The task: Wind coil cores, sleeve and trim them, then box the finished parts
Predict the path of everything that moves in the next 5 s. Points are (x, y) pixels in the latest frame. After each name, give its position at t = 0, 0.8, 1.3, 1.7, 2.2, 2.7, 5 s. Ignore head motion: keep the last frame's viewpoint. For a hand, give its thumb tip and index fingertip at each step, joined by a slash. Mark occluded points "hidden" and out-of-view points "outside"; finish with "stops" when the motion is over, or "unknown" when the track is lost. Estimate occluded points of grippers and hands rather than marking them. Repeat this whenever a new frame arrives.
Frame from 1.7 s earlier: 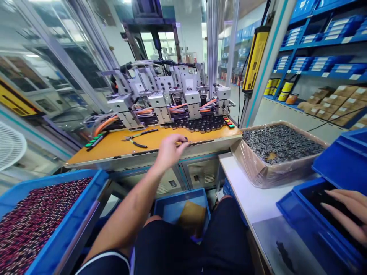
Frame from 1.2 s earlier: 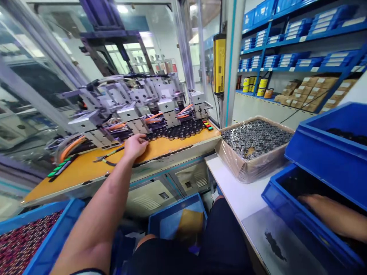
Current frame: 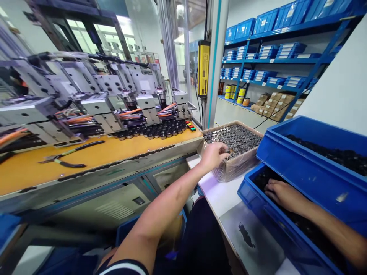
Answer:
silver metal core: (224, 151) (217, 207) (219, 205) (225, 208) (224, 211) (224, 216) (205, 209)
black plastic end cap: hidden (232, 209) (230, 209) (230, 209) (229, 213) (228, 218) hidden
left hand: (231, 154)/(227, 152) (225, 221)/(223, 198) (227, 218)/(224, 197) (231, 219)/(230, 201) (230, 223)/(230, 202) (229, 229)/(232, 207) (214, 225)/(212, 203)
right hand: (266, 190)/(266, 195) (231, 217)/(233, 216) (231, 217)/(232, 217) (233, 216)/(230, 217) (232, 216)/(230, 209) (234, 224)/(229, 214) (256, 185)/(253, 182)

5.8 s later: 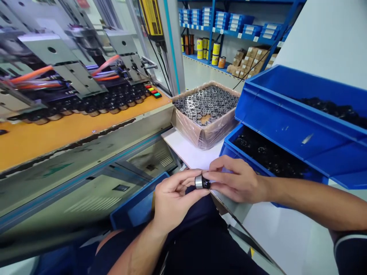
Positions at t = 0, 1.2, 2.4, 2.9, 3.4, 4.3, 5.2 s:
silver metal core: (199, 182) (204, 188) (119, 139) (61, 117) hidden hidden hidden
silver metal core: hidden hidden hidden hidden hidden (177, 167) (203, 186)
left hand: (210, 192)/(201, 173) (212, 196)/(206, 181) (128, 140)/(127, 138) (69, 116)/(67, 114) (197, 113)/(194, 108) (182, 172)/(183, 159) (210, 196)/(209, 176)
right hand: (212, 185)/(206, 178) (213, 190)/(207, 186) (228, 160)/(224, 150) (244, 158)/(243, 165) (255, 158)/(252, 161) (237, 141)/(236, 142) (214, 194)/(208, 183)

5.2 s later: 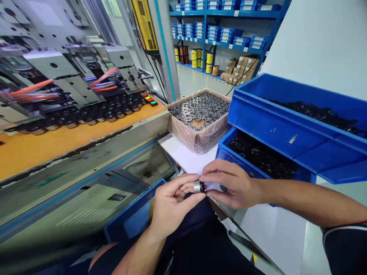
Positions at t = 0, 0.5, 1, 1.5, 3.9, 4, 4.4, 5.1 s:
silver metal core: (197, 186) (196, 188) (197, 187) (197, 189) (176, 187) (174, 186) (196, 185) (202, 192)
black plastic end cap: hidden hidden hidden hidden hidden (289, 85) (203, 184) (207, 193)
left hand: (205, 196)/(203, 176) (204, 198)/(201, 178) (205, 197)/(201, 177) (206, 197)/(202, 177) (187, 197)/(181, 179) (185, 195)/(179, 178) (206, 195)/(200, 176) (214, 204)/(208, 182)

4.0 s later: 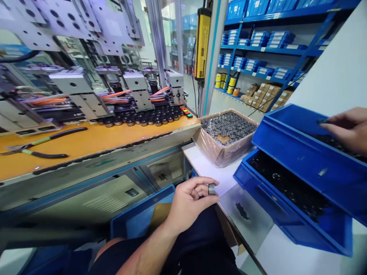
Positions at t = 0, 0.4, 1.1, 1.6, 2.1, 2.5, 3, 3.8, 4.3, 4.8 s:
silver metal core: (212, 189) (231, 193) (235, 200) (237, 203) (238, 197) (239, 199) (149, 130) hidden hidden hidden
silver metal core: hidden hidden hidden hidden hidden hidden hidden hidden (217, 133) (226, 176)
black plastic end cap: (322, 121) (237, 193) (241, 202) (237, 199) (237, 191) (239, 194) hidden hidden hidden hidden
left hand: (221, 199)/(217, 182) (238, 204)/(236, 185) (245, 214)/(242, 192) (236, 207)/(241, 197) (234, 194)/(237, 184) (239, 203)/(241, 194) (154, 131)/(153, 130) (222, 138)/(220, 133) (223, 134)/(221, 132) (232, 182)/(231, 169)
right hand: (308, 129)/(315, 127) (238, 200)/(239, 200) (243, 208)/(242, 198) (244, 206)/(241, 200) (241, 203)/(240, 194) (245, 204)/(238, 195) (259, 165)/(259, 165) (268, 184)/(262, 186) (270, 184)/(264, 187) (260, 165)/(255, 163)

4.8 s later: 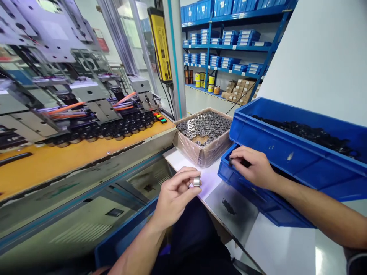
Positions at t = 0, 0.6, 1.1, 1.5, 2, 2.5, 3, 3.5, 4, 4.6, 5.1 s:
silver metal core: (196, 182) (207, 201) (204, 203) (204, 202) (203, 203) (204, 204) (204, 205) (204, 205) (207, 206) (207, 203) (194, 199)
black plastic end cap: (232, 160) (213, 202) (209, 204) (209, 203) (209, 204) (209, 205) (209, 205) (209, 207) (212, 208) (207, 198) hidden
left hand: (202, 187)/(201, 174) (213, 210)/(212, 188) (213, 213)/(211, 190) (213, 213)/(210, 190) (213, 213)/(211, 191) (212, 215)/(211, 193) (213, 215)/(212, 193) (213, 215)/(212, 193) (218, 217)/(214, 196) (207, 205)/(211, 197) (198, 203)/(193, 199)
right hand: (233, 162)/(229, 161) (215, 198)/(210, 197) (214, 207)/(208, 199) (213, 206)/(208, 198) (212, 208)/(209, 199) (212, 210)/(209, 199) (213, 210)/(210, 200) (212, 211)/(210, 200) (214, 214)/(210, 202) (212, 211)/(206, 202) unknown

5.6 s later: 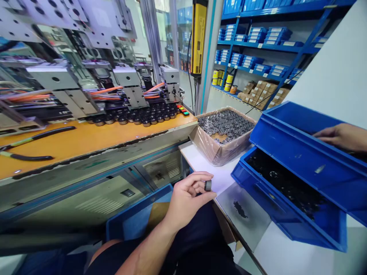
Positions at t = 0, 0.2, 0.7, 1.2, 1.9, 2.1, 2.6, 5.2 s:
silver metal core: (208, 186) (212, 186) (229, 191) (230, 196) (220, 203) (197, 232) hidden hidden
black plastic end cap: hidden (298, 127) (235, 192) (236, 198) (222, 197) (197, 220) hidden hidden
left hand: (218, 195)/(212, 181) (220, 195)/(216, 179) (236, 201)/(234, 183) (236, 208)/(236, 187) (230, 210)/(220, 193) (206, 235)/(203, 223) unknown
right hand: (308, 134)/(313, 139) (293, 131)/(298, 129) (238, 198)/(238, 197) (239, 201)/(238, 193) (233, 212)/(224, 199) (206, 225)/(200, 223) unknown

